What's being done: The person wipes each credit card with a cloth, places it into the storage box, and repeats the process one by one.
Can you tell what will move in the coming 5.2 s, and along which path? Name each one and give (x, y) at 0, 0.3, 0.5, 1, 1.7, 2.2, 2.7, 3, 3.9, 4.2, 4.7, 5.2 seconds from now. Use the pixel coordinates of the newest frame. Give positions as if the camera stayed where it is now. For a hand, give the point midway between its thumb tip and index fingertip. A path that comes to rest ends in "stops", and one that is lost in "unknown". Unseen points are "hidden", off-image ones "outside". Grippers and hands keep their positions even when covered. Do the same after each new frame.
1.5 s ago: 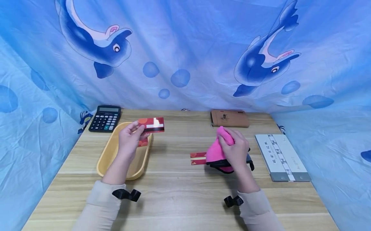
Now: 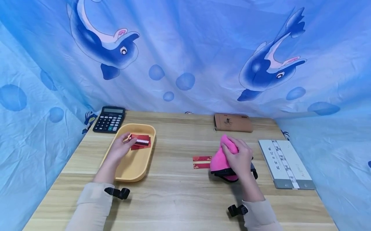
red credit card: (202, 162) (202, 162) (202, 162) (202, 162) (202, 162) (202, 162) (202, 162) (202, 163) (196, 152) (202, 147) (206, 141) (206, 139)
pink cloth with black trim: (227, 160) (227, 161) (227, 161) (230, 161) (231, 162) (233, 163) (233, 162) (233, 163) (230, 162) (221, 161) (207, 161) (208, 161)
left hand: (127, 136) (127, 133) (130, 128) (164, 139) (191, 161) (194, 159) (194, 161) (193, 161) (186, 152) (191, 148) (193, 146) (194, 144)
right hand: (223, 141) (223, 141) (223, 142) (226, 142) (227, 144) (230, 145) (231, 145) (231, 145) (226, 145) (214, 142) (195, 143) (195, 144)

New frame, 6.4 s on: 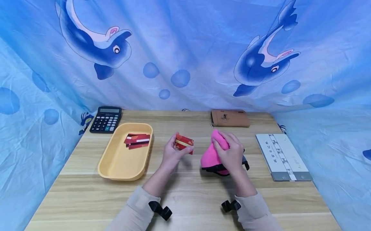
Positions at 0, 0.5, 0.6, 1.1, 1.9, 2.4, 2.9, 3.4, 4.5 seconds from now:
red credit card: (184, 143) (179, 142) (177, 140) (187, 141) (200, 138) (200, 137) (194, 142) (186, 139) (138, 128)
pink cloth with black trim: (218, 155) (219, 154) (219, 154) (217, 155) (202, 158) (202, 157) (208, 154) (215, 153) (224, 154)
left hand: (181, 140) (178, 137) (176, 135) (176, 135) (186, 139) (187, 140) (186, 142) (177, 139) (127, 127)
right hand: (213, 136) (217, 135) (217, 135) (213, 136) (186, 142) (188, 142) (202, 135) (210, 134) (221, 135)

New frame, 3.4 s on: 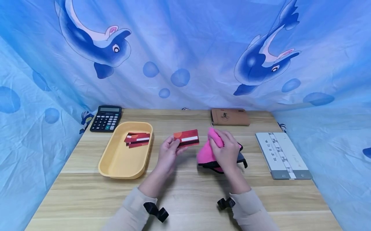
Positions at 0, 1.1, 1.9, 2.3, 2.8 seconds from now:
red credit card: (186, 138) (138, 127) (138, 137) stops
pink cloth with black trim: (215, 152) (224, 153) (224, 153) (224, 153) (230, 152)
left hand: (177, 138) (128, 127) (125, 134) (124, 131) (132, 127)
right hand: (210, 133) (221, 134) (221, 134) (222, 135) (227, 132)

